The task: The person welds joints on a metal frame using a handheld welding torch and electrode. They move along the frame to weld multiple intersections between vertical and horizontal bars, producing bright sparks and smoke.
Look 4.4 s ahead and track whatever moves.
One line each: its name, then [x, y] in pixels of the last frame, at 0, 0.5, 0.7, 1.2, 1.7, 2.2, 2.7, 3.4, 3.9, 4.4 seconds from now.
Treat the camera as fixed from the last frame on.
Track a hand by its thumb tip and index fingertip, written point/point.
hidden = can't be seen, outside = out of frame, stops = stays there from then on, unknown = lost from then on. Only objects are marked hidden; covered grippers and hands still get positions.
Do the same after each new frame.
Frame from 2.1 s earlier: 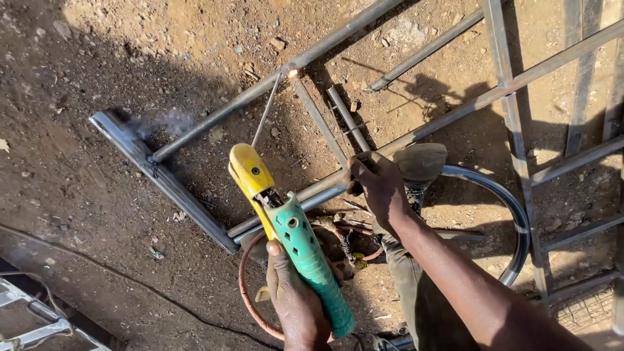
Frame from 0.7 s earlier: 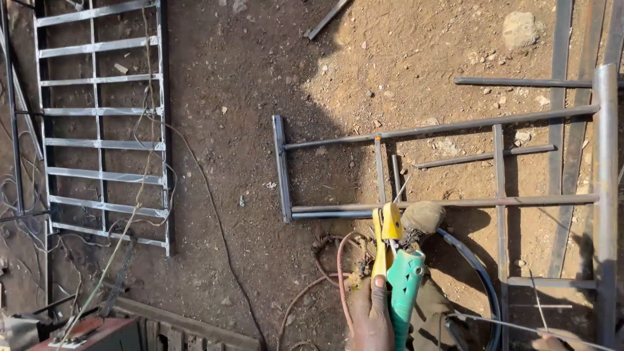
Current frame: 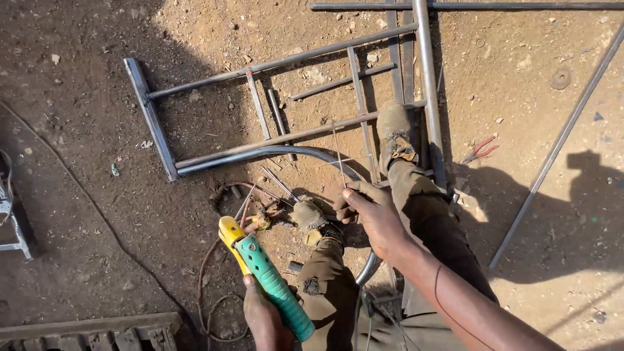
yellow and green electrode holder: [257, 268] [374, 139] [423, 87] [410, 40] [420, 37] [419, 39] stops
thin crossed filler rods: [340, 160] [462, 81] [485, 59] [451, 68] [431, 35] [432, 33] [434, 29] [433, 30] [432, 33] [431, 37]
left hand: [244, 278]/[275, 276] [369, 143]/[375, 148] [415, 86]/[409, 104] [403, 40]/[405, 53] [411, 38]/[417, 48] [409, 42]/[416, 54] [405, 45]/[417, 54] [407, 41]/[410, 51] [406, 45]/[412, 56] [406, 40]/[411, 50]
right hand: [344, 192]/[336, 198] [465, 103]/[457, 105] [494, 78]/[485, 81] [450, 106]/[445, 109] [441, 52]/[435, 54] [445, 47]/[443, 43] [443, 41]/[443, 50] [444, 43]/[445, 41] [442, 47]/[438, 50] [442, 47]/[435, 53]

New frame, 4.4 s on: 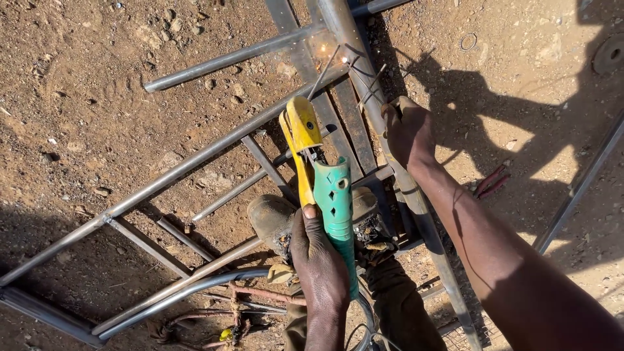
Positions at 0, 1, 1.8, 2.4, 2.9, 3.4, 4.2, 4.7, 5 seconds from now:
yellow and green electrode holder: [327, 181] [335, 183] [314, 193] [329, 185] [331, 183] stops
left hand: [305, 209]/[326, 198] [314, 209]/[339, 210] [305, 212]/[334, 221] [310, 210]/[335, 208] [312, 209]/[334, 204] [313, 207]/[337, 211] [312, 207]/[336, 208] [312, 207]/[335, 218] [311, 207]/[334, 216]

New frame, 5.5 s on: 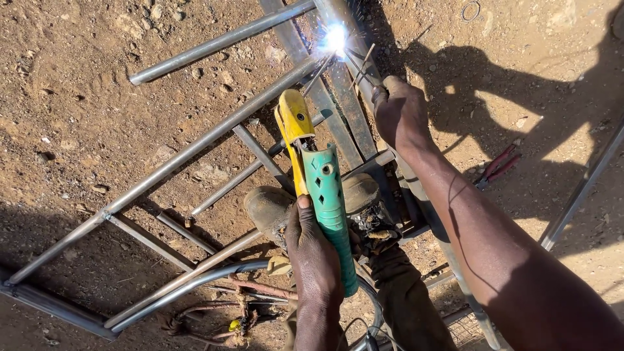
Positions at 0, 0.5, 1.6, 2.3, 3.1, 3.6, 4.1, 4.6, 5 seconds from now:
yellow and green electrode holder: [319, 173] [319, 170] [324, 166] [317, 170] [333, 175] [340, 172] [342, 173] [335, 175] [345, 173]
thin crossed filler rods: [362, 70] [359, 69] [362, 59] [374, 51] [365, 54] stops
left hand: [300, 200]/[331, 207] [300, 199]/[328, 196] [305, 191]/[330, 187] [299, 199]/[329, 200] [311, 205]/[337, 212] [317, 201]/[339, 204] [319, 202]/[340, 211] [314, 207]/[337, 210] [321, 204]/[341, 219]
right hand: [382, 86]/[383, 103] [384, 91]/[378, 91] [405, 66]/[381, 73] [393, 76]/[396, 51] [389, 66]/[385, 55] stops

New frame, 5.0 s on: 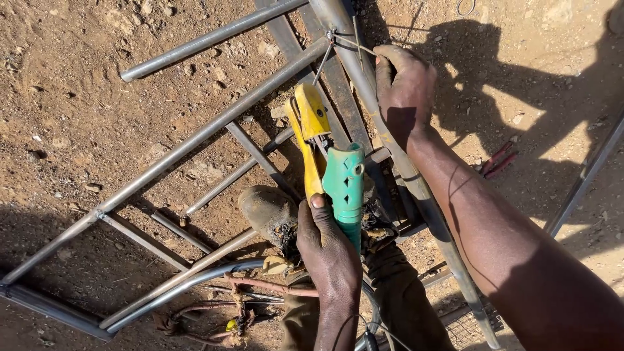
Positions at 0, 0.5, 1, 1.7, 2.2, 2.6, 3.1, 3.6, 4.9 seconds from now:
left hand: [313, 200]/[334, 215] [314, 198]/[336, 208] [315, 197]/[336, 206] [304, 198]/[328, 212] [312, 196]/[334, 205] [316, 194]/[337, 205] [317, 193]/[339, 202] [306, 194]/[325, 205] [310, 193]/[329, 202]
right hand: [381, 57]/[376, 47] [380, 57]/[375, 48] [381, 57]/[373, 48] [382, 55]/[374, 50] [378, 56]/[376, 47] [379, 55]/[374, 48] [378, 57]/[374, 50] [381, 57]/[376, 49] [378, 64]/[370, 61]

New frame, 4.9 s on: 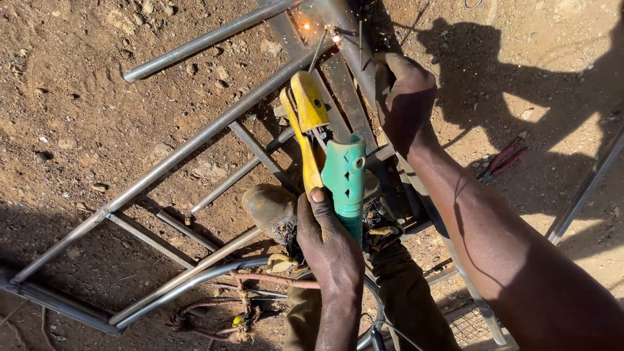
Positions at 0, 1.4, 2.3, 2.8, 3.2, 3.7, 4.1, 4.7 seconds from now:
thin crossed filler rods: [361, 47] [362, 46] [374, 56] [373, 68] [373, 59] [367, 65] stops
left hand: [313, 194]/[333, 203] [320, 188]/[340, 200] [312, 188]/[333, 189] [317, 187]/[338, 198] [319, 186]/[340, 193] [322, 178]/[315, 181] [323, 179]/[319, 178] [318, 182]/[323, 180]
right hand: [381, 62]/[373, 58] [382, 60]/[378, 53] [394, 80]/[385, 73] [389, 93]/[379, 92] [389, 83]/[381, 81] [382, 89]/[376, 83] stops

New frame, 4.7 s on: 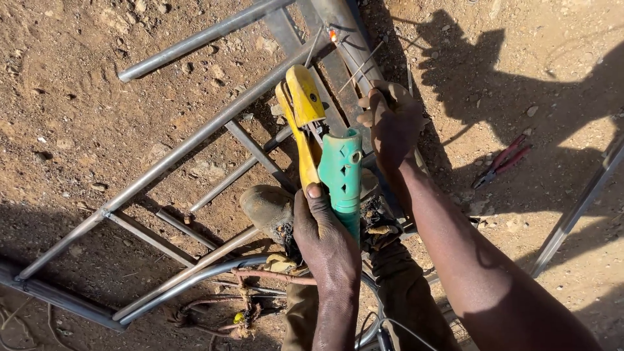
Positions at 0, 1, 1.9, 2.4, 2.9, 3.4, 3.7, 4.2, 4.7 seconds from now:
yellow and green electrode holder: [332, 155] [340, 157] [340, 156] [325, 164] [322, 166] [279, 224] [260, 256] [261, 245] [269, 237]
thin crossed filler rods: [360, 68] [352, 64] [356, 56] [355, 55] [359, 90] [309, 131] [259, 147] [252, 124] [240, 142]
left hand: [312, 186]/[318, 184] [315, 189]/[335, 201] [315, 188]/[336, 198] [306, 189]/[337, 196] [303, 195]/[332, 197] [263, 252]/[285, 239] [245, 286]/[266, 264] [247, 277]/[265, 254] [259, 268]/[279, 257]
right hand: [376, 91]/[372, 83] [369, 85]/[364, 79] [366, 68]/[364, 68] [376, 66]/[371, 57] [365, 114]/[361, 100] [323, 152]/[312, 144] [270, 174]/[271, 155] [268, 155]/[262, 149] [257, 160]/[261, 158]

